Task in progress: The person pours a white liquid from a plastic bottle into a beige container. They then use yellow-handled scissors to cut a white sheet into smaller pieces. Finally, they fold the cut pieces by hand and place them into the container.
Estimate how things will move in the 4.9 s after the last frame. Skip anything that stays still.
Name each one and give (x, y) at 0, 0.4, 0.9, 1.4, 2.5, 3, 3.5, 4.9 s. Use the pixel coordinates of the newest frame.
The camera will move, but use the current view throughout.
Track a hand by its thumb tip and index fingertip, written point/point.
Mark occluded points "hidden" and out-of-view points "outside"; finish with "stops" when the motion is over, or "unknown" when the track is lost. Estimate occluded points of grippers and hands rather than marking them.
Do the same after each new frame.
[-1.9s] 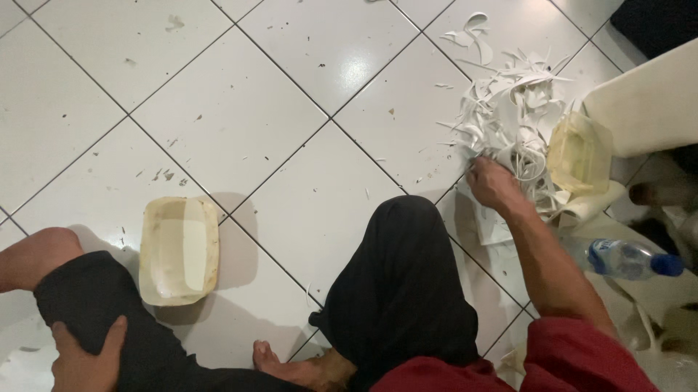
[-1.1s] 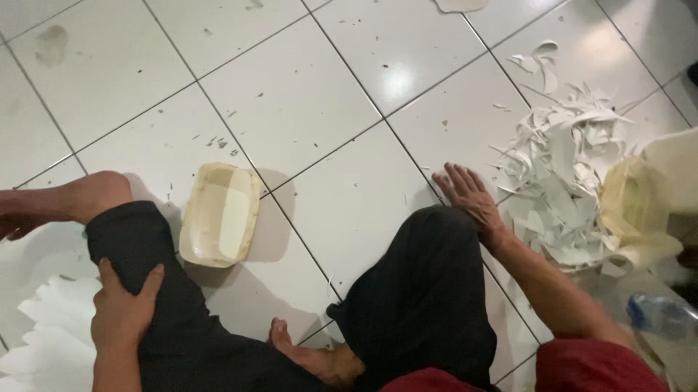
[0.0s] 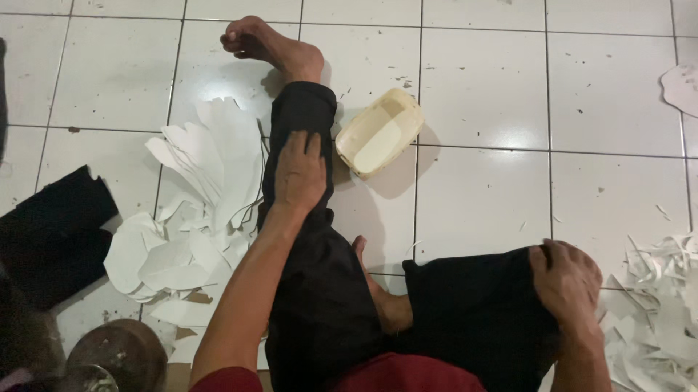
beige plastic container: (380, 133) (378, 134) (388, 148) stops
left hand: (322, 159)/(315, 137) (351, 154)/(329, 139) (364, 177)/(348, 160) (362, 178)/(342, 163) (360, 192)/(352, 178) (363, 193)/(353, 179) stops
right hand: (530, 249)/(542, 242) (464, 243)/(476, 238) (473, 244)/(482, 239) (477, 287)/(486, 271) outside outside outside outside

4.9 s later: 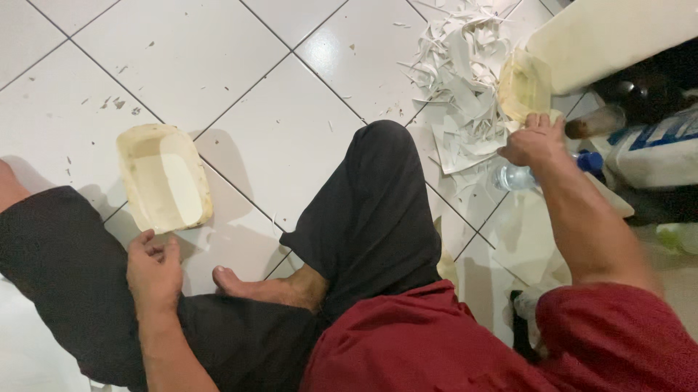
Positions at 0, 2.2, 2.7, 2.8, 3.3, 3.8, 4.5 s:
long white sheet: (549, 118) hidden (492, 151) (483, 150) (422, 141) (330, 128) (330, 128)
yellow-handled scissors: hidden hidden outside outside (177, 390) (178, 371) (177, 376)
left hand: (171, 237)/(152, 232) (134, 241)/(136, 240) (242, 267)/(237, 256) (286, 287)/(281, 272) outside (173, 371)/(158, 380) (183, 376)/(153, 390)

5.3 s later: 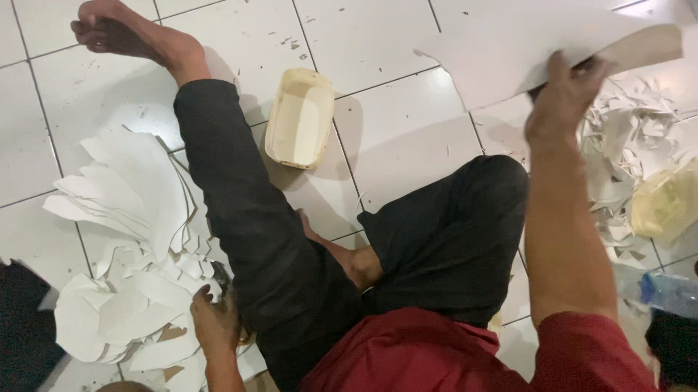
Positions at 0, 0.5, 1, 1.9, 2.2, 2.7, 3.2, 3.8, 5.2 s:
long white sheet: (545, 52) (479, 119) (479, 119) (479, 119) (480, 115) (466, 123) (458, 131) (461, 132) (449, 145)
yellow-handled scissors: (225, 285) (229, 296) (196, 336) (430, 219) (419, 237) (406, 219) (403, 212) (405, 194) (450, 196)
left hand: (230, 289)/(207, 288) (228, 268)/(216, 272) (170, 309)/(107, 310) (389, 154)/(376, 148) (394, 146)/(393, 131) (389, 162)/(383, 124) (386, 166)/(375, 133) (391, 182)/(382, 143) (340, 201)/(341, 196)
right hand: (557, 51)/(577, 50) (382, 221)/(380, 210) (367, 239)/(361, 238) (411, 223)/(414, 227) (424, 230)/(399, 245) (410, 216)/(387, 231) (396, 211)/(384, 232) (402, 191)/(393, 214) (429, 208)/(429, 211)

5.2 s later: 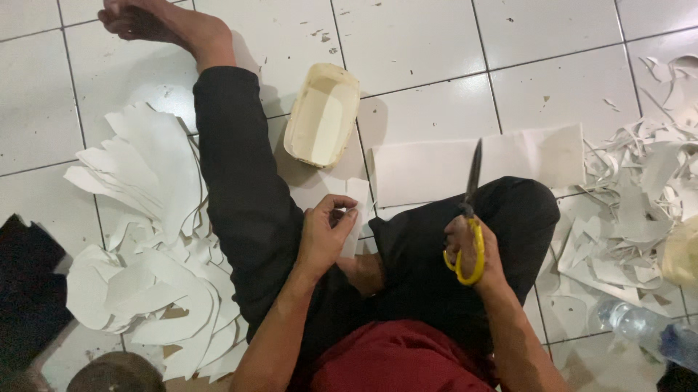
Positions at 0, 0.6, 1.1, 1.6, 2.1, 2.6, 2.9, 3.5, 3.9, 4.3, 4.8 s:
long white sheet: (478, 163) (478, 163) (478, 163) (478, 163) (478, 163) (478, 163) (478, 163) (471, 168) (553, 169) (549, 255) (507, 332)
yellow-handled scissors: (469, 218) (445, 225) (404, 271) (397, 270) (396, 271) (396, 285) (471, 211) (578, 155) (695, 213) (624, 323) outside
small white piece, folded: (354, 212) (362, 209) (349, 216) (345, 235) (344, 239) (349, 252) (292, 240) (174, 316) (215, 259) (323, 240) (329, 243)
small white rectangular piece: hidden hidden hidden hidden hidden hidden (307, 201) (195, 277) stops
left hand: (354, 212)/(355, 207) (361, 221)/(356, 209) (351, 216)/(356, 182) (354, 232)/(367, 205) (352, 246)/(367, 209) (358, 256)/(371, 220) (302, 252)/(295, 208) (188, 320)/(146, 296) (201, 248)/(187, 241) (317, 227)/(314, 222) (318, 232)/(314, 227)
right hand: (446, 228)/(445, 231) (437, 233)/(430, 233) (396, 284)/(396, 291) (393, 282)/(390, 290) (391, 285)/(404, 296) (386, 299)/(397, 305) (438, 223)/(452, 221) (575, 174)/(588, 170) (682, 226)/outside (614, 342)/(629, 346) outside

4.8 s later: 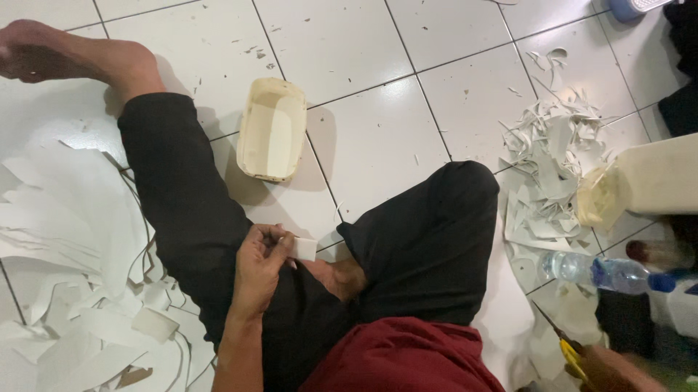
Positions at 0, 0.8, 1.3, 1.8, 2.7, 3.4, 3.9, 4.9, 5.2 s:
yellow-handled scissors: (565, 341) (525, 265) (496, 210) stops
small white piece, folded: (302, 248) (298, 216) (334, 216) (345, 223) (345, 235) (339, 234) (344, 228) (341, 221) (342, 220)
left hand: (290, 239)/(284, 236) (298, 221)/(288, 216) (330, 214)/(328, 211) (341, 221)/(340, 214) (344, 223)/(343, 219) (340, 228)/(338, 214) (339, 226)/(338, 219) (335, 218)/(338, 217) (343, 221)/(342, 212)
right hand: (577, 371)/(572, 354) (486, 218)/(489, 208) (343, 225)/(336, 204) (348, 222)/(344, 211) (346, 218)/(345, 215) (345, 227)/(344, 221) (348, 221)/(347, 219) (340, 225)/(340, 217) (347, 211)/(346, 218)

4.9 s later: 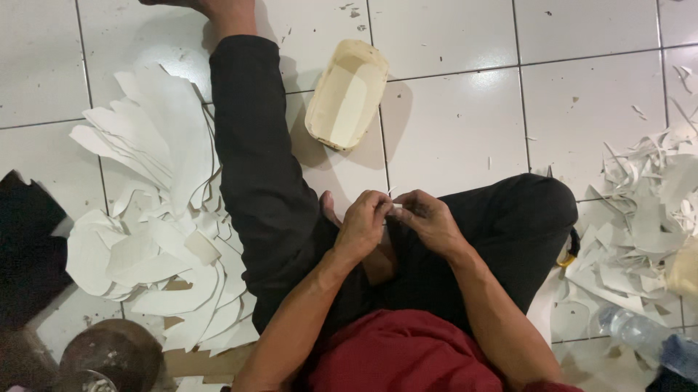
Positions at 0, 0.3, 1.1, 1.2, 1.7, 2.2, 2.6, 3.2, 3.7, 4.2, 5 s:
long white sheet: (541, 310) (541, 310) (541, 310) (541, 310) (541, 310) (541, 310) (541, 310) (541, 310) (541, 310) (563, 325) outside
yellow-handled scissors: (569, 245) (569, 245) (569, 245) (569, 245) (569, 245) (569, 245) (569, 245) (569, 245) (566, 224) (581, 270) (697, 307)
small white piece, folded: (394, 207) (394, 206) (393, 204) (392, 202) (387, 210) (392, 204) (385, 204) (388, 218) (404, 227) (400, 230) (413, 224)
left hand: (388, 203)/(391, 202) (395, 208)/(397, 199) (391, 206)/(394, 201) (389, 204)/(392, 201) (389, 205)/(393, 197) (390, 203)/(392, 197) (385, 205)/(388, 197) (377, 216)/(382, 212) (407, 226)/(408, 213) (406, 230)/(408, 218) (548, 261)/(543, 232)
right hand: (391, 210)/(393, 202) (402, 198)/(398, 205) (400, 203)/(396, 205) (398, 203)/(395, 203) (396, 201)/(393, 201) (396, 205)/(398, 196) (393, 206)/(393, 199) (587, 218)/(595, 211) (551, 245)/(574, 236) (558, 284)/(573, 282) (635, 310)/(664, 306)

